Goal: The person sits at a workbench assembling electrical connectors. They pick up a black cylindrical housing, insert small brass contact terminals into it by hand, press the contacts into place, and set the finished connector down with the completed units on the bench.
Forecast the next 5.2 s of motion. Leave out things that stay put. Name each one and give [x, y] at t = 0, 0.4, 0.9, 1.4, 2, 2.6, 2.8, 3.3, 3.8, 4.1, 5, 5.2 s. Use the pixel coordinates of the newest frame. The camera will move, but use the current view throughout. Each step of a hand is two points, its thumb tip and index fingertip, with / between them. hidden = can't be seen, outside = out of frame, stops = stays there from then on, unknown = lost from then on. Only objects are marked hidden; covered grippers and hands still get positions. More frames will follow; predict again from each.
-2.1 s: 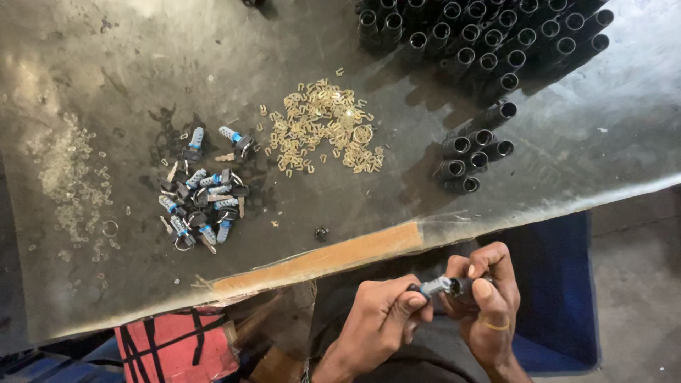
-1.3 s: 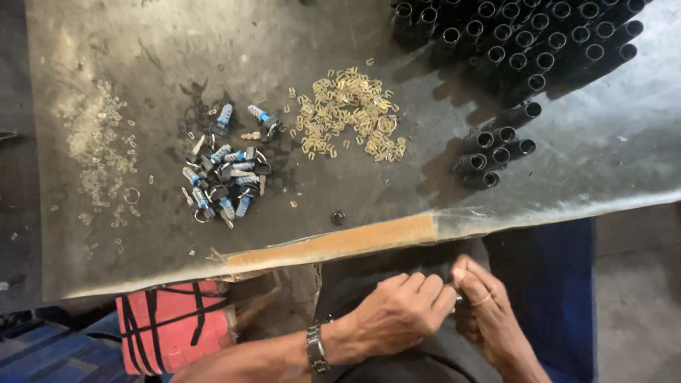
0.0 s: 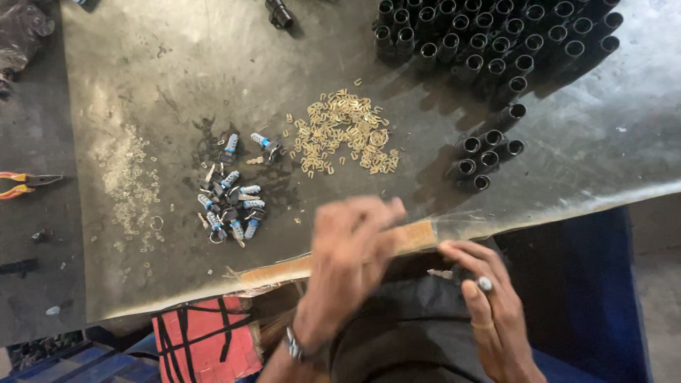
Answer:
silver and blue lock cylinder with key: [484, 284] [490, 280] [455, 269] [449, 268] [445, 278] [444, 278] [443, 277] [444, 296] [406, 286] [415, 263] [449, 285] [452, 287]
black cylindrical housing: [509, 149] [509, 149] [509, 149] [509, 149] [509, 149] [509, 149] [509, 149] [509, 149] [509, 149] [583, 200] [479, 284] [481, 285]
small brass U-shaped clip: hidden [403, 215] hidden hidden [433, 267] [435, 271] [435, 272] hidden hidden hidden hidden hidden
left hand: [401, 237]/[398, 204] [398, 221]/[373, 182] [409, 265]/[404, 232] [428, 281]/[432, 271] [426, 274]/[423, 261] [432, 278]/[424, 269] [431, 279]/[426, 271] [442, 302]/[443, 287] [414, 291]/[413, 282] [396, 267]/[425, 254] [440, 293]/[439, 318] [445, 297]/[430, 301]
right hand: [474, 287]/[454, 261] [483, 284]/[465, 285] [450, 281]/[438, 258] [459, 275]/[444, 270] [460, 284]/[445, 285] [456, 284]/[447, 284] [455, 284]/[446, 284] [453, 304]/[460, 292] [510, 169]/[526, 138] [569, 211]/[597, 195] [501, 270]/[495, 266] [495, 274]/[495, 272]

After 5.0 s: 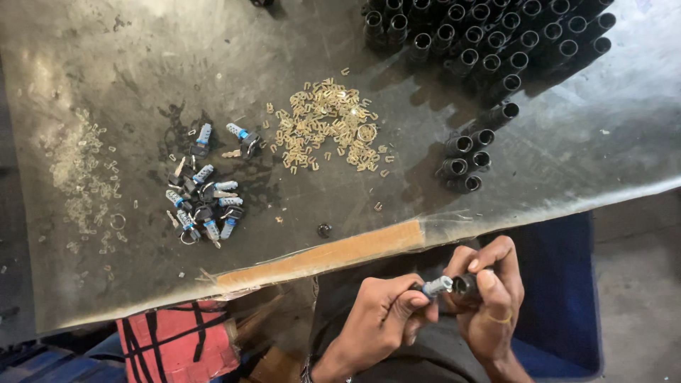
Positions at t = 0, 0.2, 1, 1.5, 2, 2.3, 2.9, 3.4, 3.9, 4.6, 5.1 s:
black cylindrical housing: [466, 286] [468, 286] [512, 270] hidden hidden hidden hidden hidden hidden hidden hidden
silver and blue lock cylinder with key: [239, 132] [239, 132] [239, 132] [241, 126] [429, 253] [460, 281] [432, 260] [428, 265] [427, 265] [426, 270] [404, 288]
small brass U-shaped clip: [379, 206] [379, 206] [379, 206] [379, 206] [379, 206] [374, 203] hidden hidden [418, 262] [419, 268] hidden
left hand: [426, 294]/[425, 318] [431, 298]/[416, 302] [305, 231]/[316, 219] [262, 142]/[256, 127] [415, 307]/[405, 270] [393, 265]/[376, 207] [400, 267]/[409, 253] [404, 264]/[405, 258] [408, 266]/[404, 257] [413, 273]/[409, 262] [402, 293]/[404, 280]
right hand: [486, 270]/[480, 265] [480, 273]/[479, 271] [546, 265]/[540, 268] [469, 271]/[458, 272] [428, 263]/[413, 257] [454, 289]/[441, 262] [438, 273]/[431, 267] [436, 275]/[433, 270] [435, 276]/[433, 270] [432, 283]/[435, 277] [461, 254]/[477, 236]

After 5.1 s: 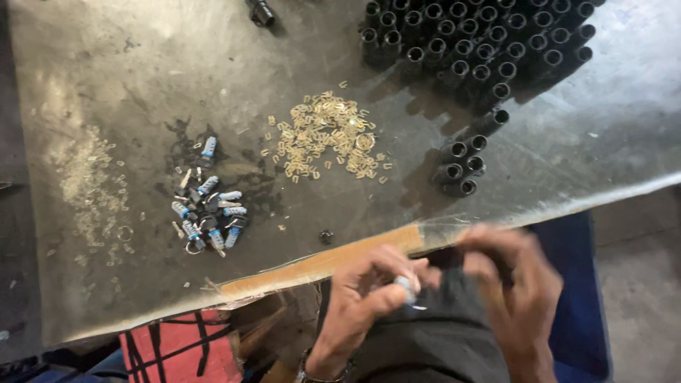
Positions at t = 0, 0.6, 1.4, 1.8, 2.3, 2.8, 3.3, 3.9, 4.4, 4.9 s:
silver and blue lock cylinder with key: [405, 289] [402, 256] [431, 284] [444, 291] [467, 309] hidden hidden hidden hidden hidden
black cylindrical housing: [462, 188] [497, 246] [467, 287] [470, 289] [477, 309] hidden hidden hidden hidden hidden
silver and blue lock cylinder with key: [230, 196] [230, 196] [230, 196] [230, 196] [230, 196] [230, 196] [232, 198] [440, 276] [442, 240] [458, 244]
small brass U-shaped clip: [382, 180] [382, 180] [382, 180] [382, 180] [382, 180] [382, 180] [382, 180] [387, 168] [400, 212] [415, 257]
left hand: [404, 296]/[406, 283] [389, 264]/[412, 247] [414, 290]/[425, 319] [428, 304]/[413, 304] [457, 329]/[449, 298] [243, 208]/[230, 182] [222, 201]/[212, 199] [401, 219]/[384, 174] [388, 264]/[384, 242] [407, 267]/[407, 261]
right hand: [461, 257]/[476, 239] [499, 257]/[502, 232] [486, 269]/[476, 270] [476, 270]/[469, 276] [465, 307]/[470, 294] [540, 252]/[535, 253] [499, 292]/[496, 270] [428, 283]/[419, 273] [449, 249]/[424, 228] [470, 250]/[448, 245]

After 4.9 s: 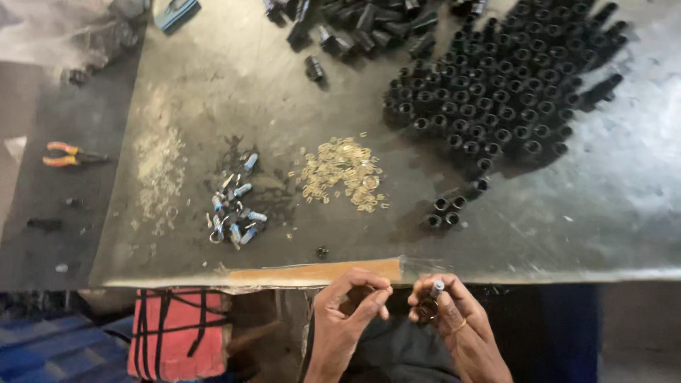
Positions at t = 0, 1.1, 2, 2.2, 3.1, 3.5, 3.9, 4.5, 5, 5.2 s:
silver and blue lock cylinder with key: [436, 289] [412, 319] [400, 332] [383, 329] [374, 309] [390, 325] [404, 331] [436, 345] hidden hidden
black cylindrical housing: [450, 219] [450, 219] [450, 219] [450, 219] [477, 310] [422, 341] [422, 334] [447, 347] hidden hidden
small brass U-shaped clip: [389, 287] [398, 317] hidden hidden hidden hidden hidden hidden hidden hidden
left hand: [382, 294]/[383, 289] [390, 318]/[388, 308] [391, 337]/[399, 320] [379, 332]/[383, 319] [360, 308]/[393, 296] [372, 319]/[375, 352] [392, 336]/[381, 348] [420, 352]/[413, 339] [246, 221]/[258, 207] [245, 210]/[253, 202]
right hand: [444, 295]/[428, 288] [421, 326]/[411, 329] [414, 337]/[413, 335] [418, 327]/[419, 323] [490, 317]/[489, 306] [449, 339]/[444, 328] [443, 325]/[441, 326] [453, 321]/[450, 337] [520, 325]/[543, 324] [454, 334]/[460, 320]

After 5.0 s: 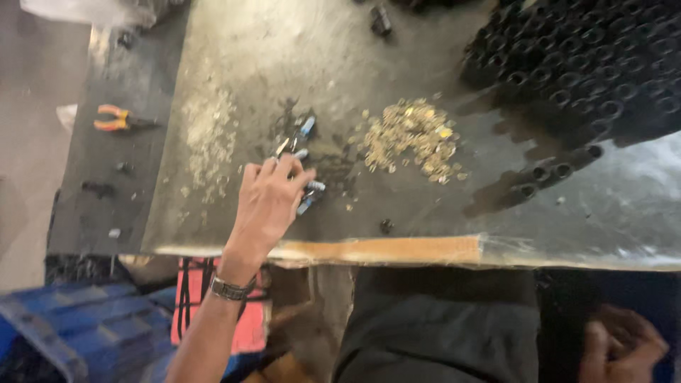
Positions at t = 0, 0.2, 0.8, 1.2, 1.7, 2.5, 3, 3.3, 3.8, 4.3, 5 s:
silver and blue lock cylinder with key: [315, 185] [310, 179] [487, 308] [487, 303] [476, 294] [470, 304] [470, 304] [473, 307] [472, 305] [447, 308] [438, 277]
black cylindrical housing: [521, 191] [521, 191] [521, 191] [521, 191] [521, 191] [521, 191] [521, 191] [521, 191] [521, 191] [521, 191] [560, 249]
left hand: [299, 191]/[312, 177] [300, 179]/[309, 170] [412, 194]/[437, 172] [420, 221]/[432, 201] [422, 273]/[419, 268] [458, 302]/[458, 292] [461, 306]/[458, 297] [461, 309]/[458, 299] [462, 308]/[461, 297] [442, 309]/[445, 300] [426, 280]/[448, 270]
right hand: [594, 320]/[623, 321] [527, 325]/[534, 310] [479, 307]/[462, 311] [493, 313]/[465, 309] [469, 305]/[463, 281] [472, 316]/[473, 314] [472, 317]/[473, 319] [475, 321]/[478, 314] [475, 319]/[477, 315] [485, 308]/[497, 296] [564, 256]/[584, 239]

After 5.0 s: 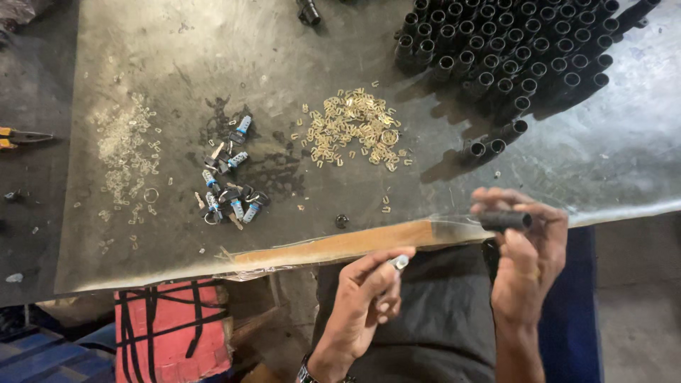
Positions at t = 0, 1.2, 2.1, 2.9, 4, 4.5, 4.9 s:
silver and blue lock cylinder with key: [398, 264] [434, 299] hidden hidden hidden hidden hidden
black cylindrical housing: [503, 220] [458, 297] hidden hidden hidden hidden hidden
silver and blue lock cylinder with key: [252, 211] [252, 211] [252, 211] [431, 283] [425, 277] stops
small brass U-shaped clip: [385, 210] [385, 210] [385, 210] [390, 208] hidden [415, 276] [416, 278]
left hand: [387, 269]/[406, 256] [418, 314]/[411, 308] [254, 221]/[244, 209] [416, 264]/[394, 207] [402, 278]/[404, 271] [408, 281]/[405, 270] [414, 286]/[408, 278]
right hand: [506, 226]/[521, 207] [466, 279]/[457, 287] [551, 275]/[556, 271] [428, 290]/[412, 284] [432, 284]/[423, 282] [430, 283]/[431, 289] [425, 285]/[426, 289]

